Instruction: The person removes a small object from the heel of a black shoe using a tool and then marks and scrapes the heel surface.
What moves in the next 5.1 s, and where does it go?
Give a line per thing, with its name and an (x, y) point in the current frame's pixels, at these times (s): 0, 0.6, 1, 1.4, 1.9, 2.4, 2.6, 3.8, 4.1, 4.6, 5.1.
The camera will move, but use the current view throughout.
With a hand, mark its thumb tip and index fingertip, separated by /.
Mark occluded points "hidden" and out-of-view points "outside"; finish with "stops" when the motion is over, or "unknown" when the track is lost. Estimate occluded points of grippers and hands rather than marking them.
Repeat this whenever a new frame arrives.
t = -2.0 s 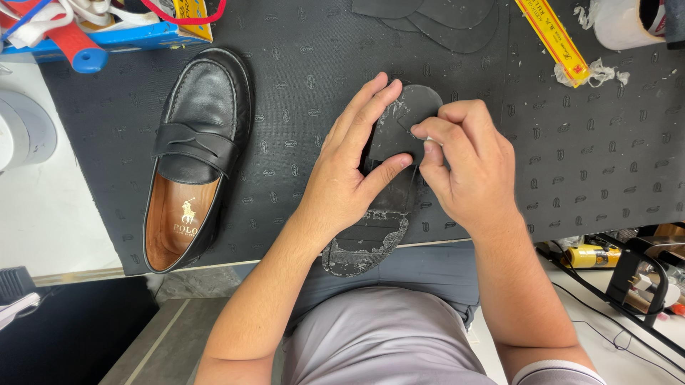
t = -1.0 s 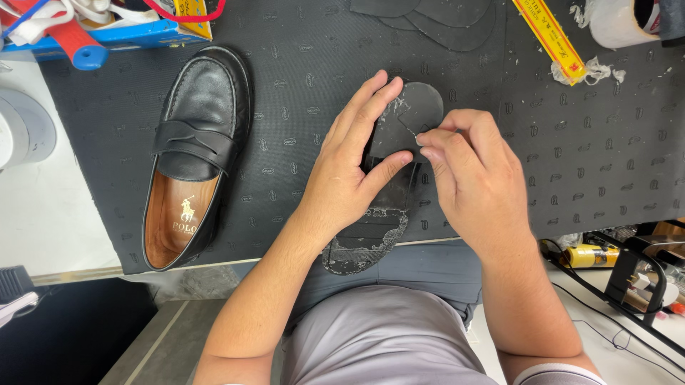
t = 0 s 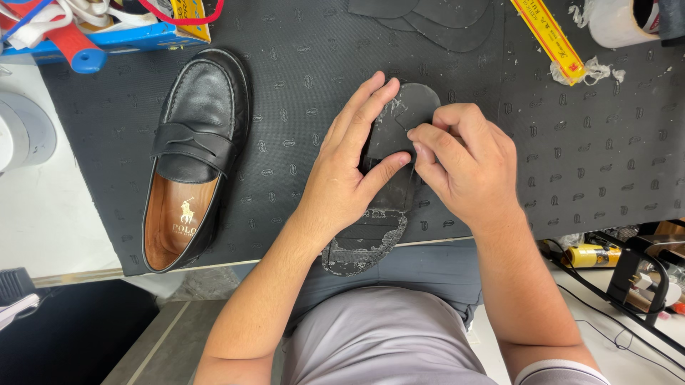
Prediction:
black loafer with worn sole: hidden (388, 194) (356, 174) (353, 169) stops
small white-handled blade: (415, 139) (447, 133) (451, 148) (416, 147) (426, 148) hidden hidden (413, 137) (417, 139) (425, 145) (429, 140)
right hand: (417, 144)/(418, 135) (431, 134)/(436, 123) (433, 149)/(440, 134) (414, 155)/(417, 145) (412, 150)/(414, 133) (410, 148)/(409, 133) (411, 142)/(414, 131) (411, 144)/(415, 130) (411, 142)/(410, 133) (414, 146)/(426, 143) (412, 137)/(425, 136)

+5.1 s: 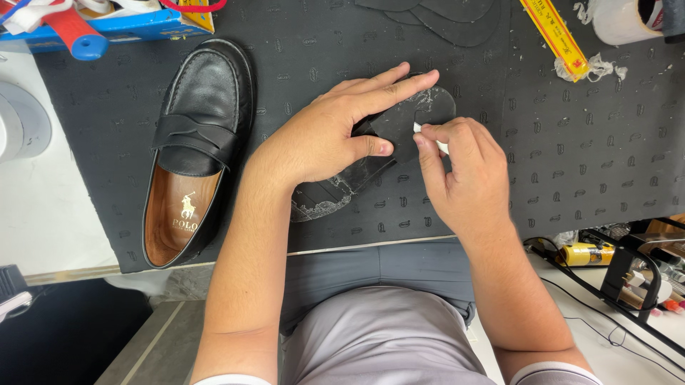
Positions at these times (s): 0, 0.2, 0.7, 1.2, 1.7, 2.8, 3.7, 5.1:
black loafer with worn sole: (359, 167) (358, 167) (360, 166) (370, 167) (370, 170) (367, 166) (370, 170) (373, 174)
small white-handled blade: (432, 139) (432, 143) (447, 135) (456, 160) (450, 153) (445, 154) (446, 154) (455, 133)
right hand: (416, 136)/(429, 135) (419, 142)/(430, 141) (428, 129)/(442, 126) (437, 154)/(445, 148) (434, 147)/(443, 143) (431, 147)/(438, 144) (432, 145)/(440, 144) (436, 125)/(449, 121)

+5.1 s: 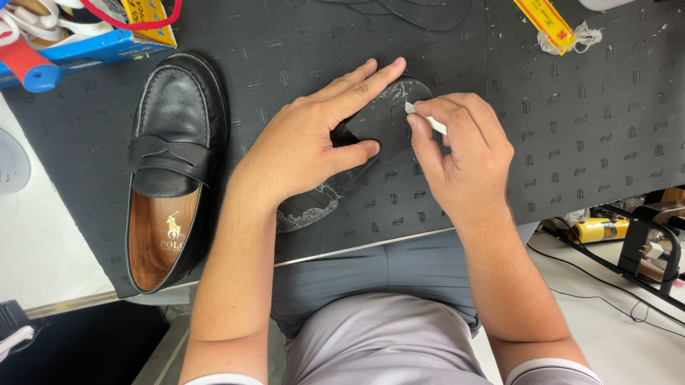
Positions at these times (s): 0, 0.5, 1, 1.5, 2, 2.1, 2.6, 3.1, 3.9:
small white-handled blade: (430, 121) (434, 110) (431, 103) (431, 105) (422, 101) (420, 97) (418, 110) (416, 115) (427, 131)
right hand: (411, 114)/(422, 109) (416, 106)/(425, 99) (422, 103)/(424, 98) (422, 106)/(428, 101) (425, 105)/(430, 103) (425, 101)/(431, 100) (426, 104)/(429, 102) (419, 116)/(423, 112) (416, 124)/(420, 121)

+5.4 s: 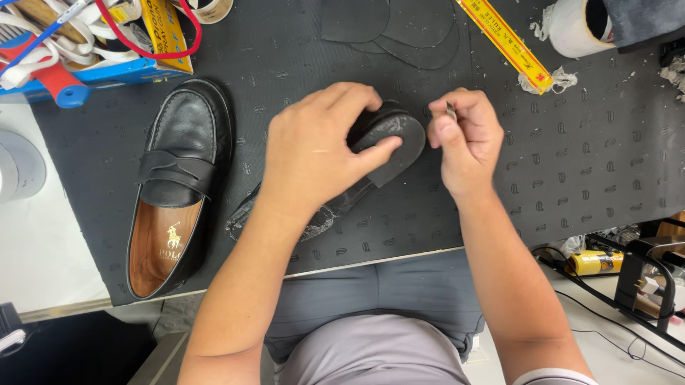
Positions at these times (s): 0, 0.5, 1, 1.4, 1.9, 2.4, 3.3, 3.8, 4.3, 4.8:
black loafer with worn sole: (346, 187) (354, 190) (344, 191) (343, 191) (342, 191) (340, 192) (349, 191) (354, 186) (386, 188) (362, 183)
small white-handled blade: (449, 111) (427, 137) (405, 139) (401, 139) (397, 136) (414, 123) (447, 97) (460, 152) (453, 164) (446, 175)
left hand: (393, 142)/(375, 103) (400, 113)/(394, 110) (395, 109)/(388, 109) (394, 108)/(388, 110) (394, 111)/(386, 110) (393, 110)/(383, 111) (402, 125)/(392, 112) (346, 152)/(340, 144) (338, 240)/(293, 189) (340, 251)/(279, 202)
right hand: (444, 118)/(440, 111) (423, 137)/(431, 126) (401, 146)/(415, 136) (401, 145)/(401, 130) (399, 142)/(400, 131) (398, 132)/(399, 127) (451, 106)/(454, 93) (418, 142)/(420, 111) (476, 148)/(472, 115) (413, 156)/(440, 94)

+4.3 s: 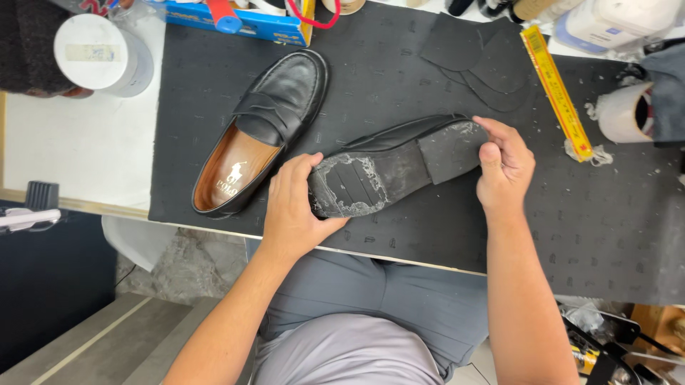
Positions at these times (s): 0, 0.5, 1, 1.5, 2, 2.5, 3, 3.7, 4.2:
black loafer with worn sole: (398, 168) (378, 157) (326, 112) (388, 69) (410, 43) (405, 21) (400, 25) (398, 31) (399, 33)
small white-handled blade: (460, 147) (454, 158) (446, 156) (439, 156) (433, 155) (441, 126) (444, 102) (438, 101) (441, 110)
left hand: (347, 215)/(316, 156) (349, 224)/(303, 162) (311, 113)/(257, 69) (403, 107)/(361, 45) (392, 75)/(371, 19) (393, 76)/(367, 7) (395, 74)/outside (393, 76)/(371, 2) (392, 76)/(373, 4)
right hand: (481, 137)/(479, 114) (426, 136)/(453, 86) (408, 163)/(422, 140) (400, 164)/(401, 160) (431, 156)/(439, 148) (444, 126)/(440, 112) (435, 104)/(438, 94) (427, 102)/(433, 97) (431, 106)/(437, 103)

